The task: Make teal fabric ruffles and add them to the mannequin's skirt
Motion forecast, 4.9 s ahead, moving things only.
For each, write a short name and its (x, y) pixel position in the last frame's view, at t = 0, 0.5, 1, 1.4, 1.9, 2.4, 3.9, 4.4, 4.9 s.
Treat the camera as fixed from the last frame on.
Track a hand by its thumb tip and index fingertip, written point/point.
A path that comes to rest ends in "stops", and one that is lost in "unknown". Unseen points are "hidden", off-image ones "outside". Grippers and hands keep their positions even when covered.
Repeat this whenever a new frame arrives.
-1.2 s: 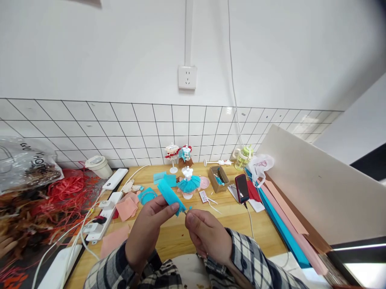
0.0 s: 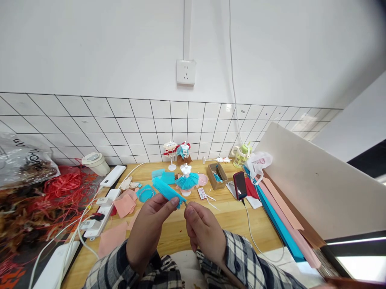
left hand: (179, 200)/(180, 198) (180, 201)/(182, 200) (180, 199)/(182, 197) (175, 197)/(180, 191) (175, 198)/(179, 191) (176, 200)/(179, 198) (177, 201)/(182, 193) (176, 197)/(179, 189) (178, 199)/(181, 192)

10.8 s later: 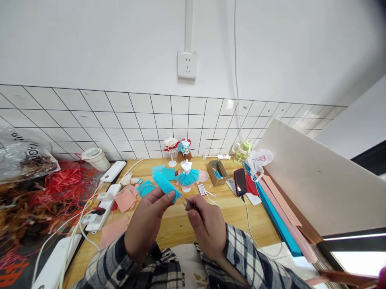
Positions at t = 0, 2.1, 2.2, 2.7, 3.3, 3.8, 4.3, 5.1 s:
teal fabric strip: (166, 185) (166, 186) (166, 188) (167, 187) (167, 188) (176, 191) (175, 189) (184, 200)
small dark thread snips: (189, 205) hidden (201, 201) (209, 197) (200, 198) (203, 198) (198, 201) (203, 197)
left hand: (174, 193)/(177, 193) (176, 194)/(177, 192) (177, 196)/(178, 192) (178, 196)/(180, 191) (179, 197)/(179, 194) (187, 202)/(188, 200) (183, 197)/(184, 201) (189, 208)/(186, 210)

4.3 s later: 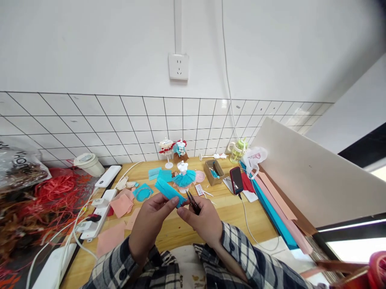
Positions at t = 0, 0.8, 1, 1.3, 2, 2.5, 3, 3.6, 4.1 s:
teal fabric strip: (170, 192) (180, 202) (182, 200) (179, 201) (180, 206) (177, 203) (182, 209) (183, 207) (184, 206)
small dark thread snips: (193, 202) (198, 198) (197, 202) (196, 202) (196, 204) (195, 207) (195, 211) (199, 201) (202, 197)
left hand: (178, 199)/(179, 203) (185, 210)/(181, 212) (186, 213)/(179, 216) (174, 203)/(176, 212) (175, 203)/(175, 200) (182, 211)/(183, 206) (178, 210)/(178, 212) (165, 200)/(171, 198) (178, 210)/(180, 206)
right hand: (178, 211)/(180, 211) (182, 208)/(184, 196) (187, 205)/(186, 205) (187, 203)/(185, 209) (188, 206)/(187, 210) (188, 208)/(186, 210) (188, 212)/(185, 214) (193, 206)/(189, 206) (197, 203)/(198, 204)

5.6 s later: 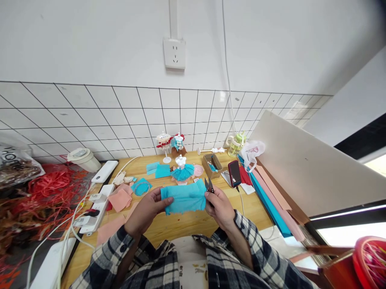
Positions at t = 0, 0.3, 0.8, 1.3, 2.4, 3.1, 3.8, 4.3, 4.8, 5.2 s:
teal fabric strip: (184, 197) (185, 196) (182, 195) (174, 194) (180, 207) (167, 206) (175, 209) (172, 224) (164, 223) (165, 223)
small dark thread snips: (210, 187) (214, 185) (213, 184) (208, 188) (190, 191) (194, 178) (196, 196) (193, 200) (181, 201) (181, 205)
left hand: (174, 198)/(173, 193) (167, 198)/(165, 194) (163, 197)/(164, 190) (155, 185)/(156, 187) (183, 223)/(187, 204) (173, 212)/(175, 206) (168, 216)/(166, 173) (176, 208)/(176, 209) (171, 203)/(172, 205) (173, 203)/(174, 206)
right hand: (204, 192)/(206, 195) (209, 189)/(213, 193) (209, 187)/(211, 191) (199, 190)/(203, 192) (183, 198)/(181, 196) (195, 183)/(187, 183) (183, 207)/(187, 207) (180, 212)/(184, 212) (188, 196)/(188, 214) (185, 199)/(190, 219)

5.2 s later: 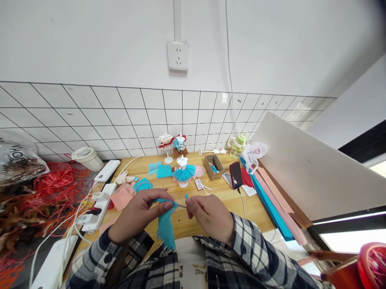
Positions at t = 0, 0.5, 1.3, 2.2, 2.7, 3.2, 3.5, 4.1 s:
left hand: (174, 204)/(175, 206) (173, 204)/(172, 208) (172, 204)/(171, 206) (173, 209)/(173, 211) (173, 209)/(173, 212) (172, 210)/(171, 212) (173, 210)/(171, 213) (173, 209)/(172, 210)
right hand: (187, 199)/(191, 220) (184, 201)/(193, 218) (184, 201)/(191, 218) (182, 205)/(193, 223) stops

